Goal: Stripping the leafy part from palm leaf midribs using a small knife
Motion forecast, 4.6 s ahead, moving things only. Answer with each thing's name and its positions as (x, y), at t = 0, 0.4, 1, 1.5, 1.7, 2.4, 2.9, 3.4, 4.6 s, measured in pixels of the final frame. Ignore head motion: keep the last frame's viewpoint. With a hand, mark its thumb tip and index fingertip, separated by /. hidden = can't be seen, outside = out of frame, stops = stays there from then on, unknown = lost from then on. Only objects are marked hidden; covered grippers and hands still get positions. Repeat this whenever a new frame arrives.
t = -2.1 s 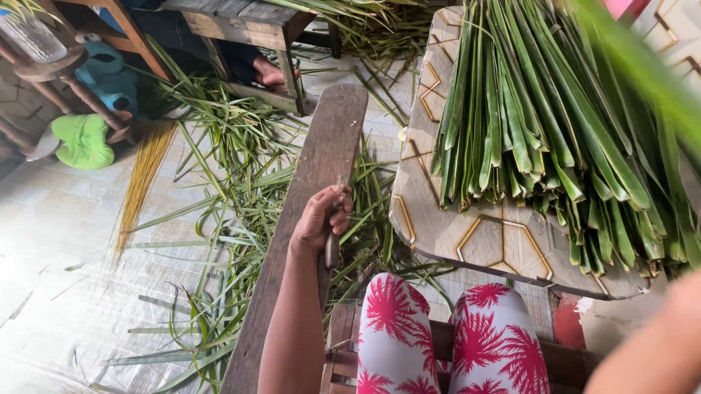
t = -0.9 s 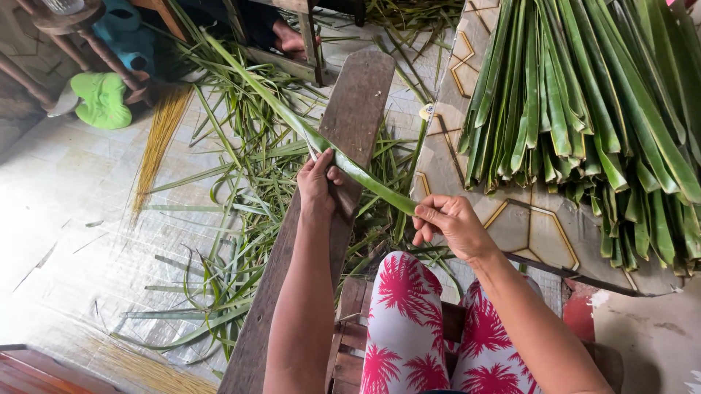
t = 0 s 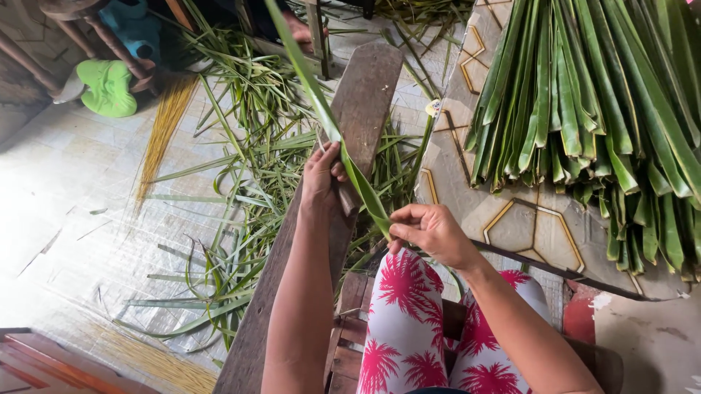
small wooden-handled knife: (334, 175) (338, 174) (330, 174) (334, 163) (355, 182) (383, 190) (384, 190) (344, 171) (358, 176)
palm leaflet with thin midrib: (329, 123) (333, 118) (324, 120) (288, 119) (316, 98) (331, 89) (332, 89) (303, 107) (316, 136)
left hand: (338, 145)/(340, 145) (344, 147)/(345, 146) (332, 138)/(332, 137) (328, 135)/(336, 143) (354, 148)/(371, 147) (395, 172)/(403, 169) (393, 168)/(396, 158) (340, 146)/(341, 135) (358, 154)/(356, 147)
right hand: (389, 233)/(384, 227) (390, 232)/(387, 234) (404, 202)/(400, 201) (423, 162)/(418, 164) (423, 142)/(421, 141) (415, 144)/(415, 142) (409, 158)/(408, 159) (419, 174)/(422, 142) (404, 155)/(403, 148)

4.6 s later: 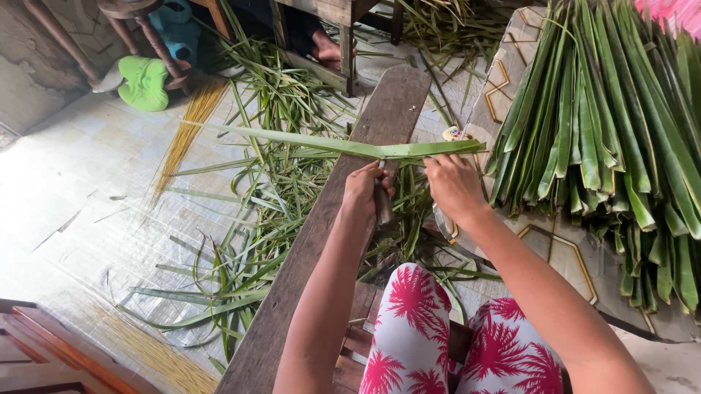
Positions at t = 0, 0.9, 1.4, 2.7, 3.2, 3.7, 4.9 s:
small wooden-handled knife: (380, 189) (393, 197) (362, 186) (237, 163) (223, 153) (296, 168) (312, 124)
palm leaflet with thin midrib: (345, 147) (340, 129) (342, 133) (408, 141) (478, 98) (551, 53) (470, 136)
left hand: (383, 168)/(381, 162) (401, 173)/(400, 169) (365, 160)/(364, 157) (233, 144)/(234, 142) (218, 137)/(214, 134) (332, 167)/(315, 127) (321, 102)/(316, 95)
right hand: (427, 174)/(427, 167) (411, 183)/(407, 175) (405, 184)/(399, 183) (550, 150)/(549, 146) unknown

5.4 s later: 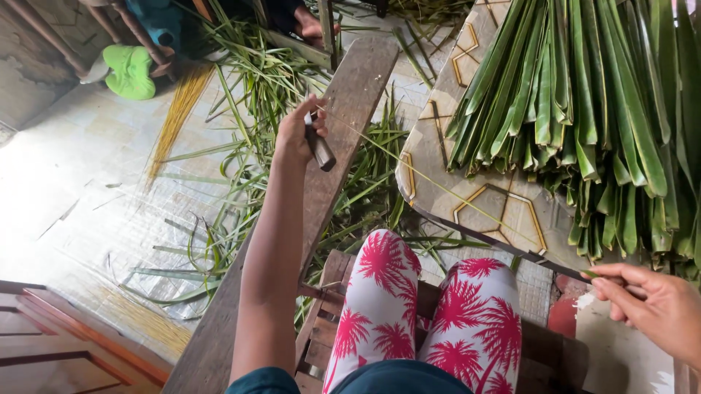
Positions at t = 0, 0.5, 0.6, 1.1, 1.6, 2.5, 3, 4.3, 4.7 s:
small wooden-handled knife: (314, 136) (353, 186) (365, 195) (332, 173) (334, 169) (348, 167) (354, 177) (368, 183) (370, 185)
palm leaflet with thin midrib: (444, 189) (441, 227) (451, 240) (399, 201) (392, 198) (406, 168) (415, 179) (411, 184) (412, 187)
left hand: (316, 95)/(324, 102) (368, 159)/(373, 160) (384, 169)/(386, 169) (345, 141)/(347, 143) (336, 134)/(341, 131) (352, 138)/(353, 136) (375, 156)/(370, 158) (376, 153)/(378, 148) (382, 161)/(385, 152)
right hand: (606, 289)/(591, 273) (494, 280)/(481, 261) (463, 256)/(454, 248) (365, 166)/(366, 169) (366, 171)/(364, 166) (392, 138)/(390, 137) (393, 144)/(393, 141) (389, 154)/(389, 155) (392, 160)/(393, 161)

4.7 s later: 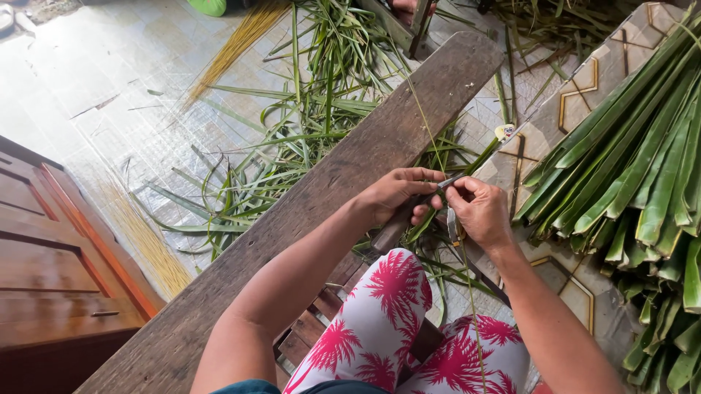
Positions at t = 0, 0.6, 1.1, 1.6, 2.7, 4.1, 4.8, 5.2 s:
small wooden-handled knife: (412, 207) (407, 203) (374, 172) (304, 133) (394, 191) (405, 196) (344, 141) (405, 194)
palm leaflet with thin midrib: (458, 228) (455, 232) (453, 238) (453, 242) (457, 236) stops
left hand: (437, 187)/(442, 177) (430, 181)/(436, 174) (386, 139)/(389, 128) (305, 99)/(305, 89) (417, 163)/(426, 153) (428, 178)/(439, 170) (352, 108)/(355, 94) (429, 177)/(439, 168)
right hand: (446, 188)/(448, 190) (442, 188)/(443, 189) (434, 194)/(433, 196) (433, 198)/(431, 202) (439, 189)/(439, 195) (444, 183)/(444, 188) (433, 196)/(433, 200) (442, 184)/(444, 187)

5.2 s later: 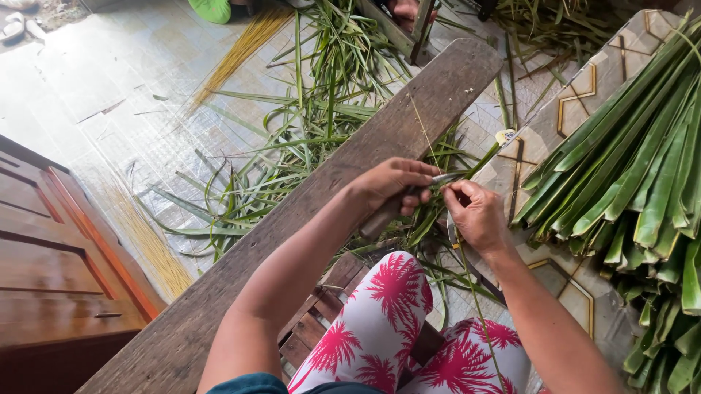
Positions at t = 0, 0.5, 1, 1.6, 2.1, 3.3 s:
small wooden-handled knife: (405, 197) (402, 198) (384, 181) (341, 160) (401, 198) (406, 192)
left hand: (429, 180)/(438, 172) (427, 179)/(433, 173) (403, 152)/(410, 144) (359, 120)/(364, 110) (423, 177)/(431, 170) (430, 172)/(438, 165)

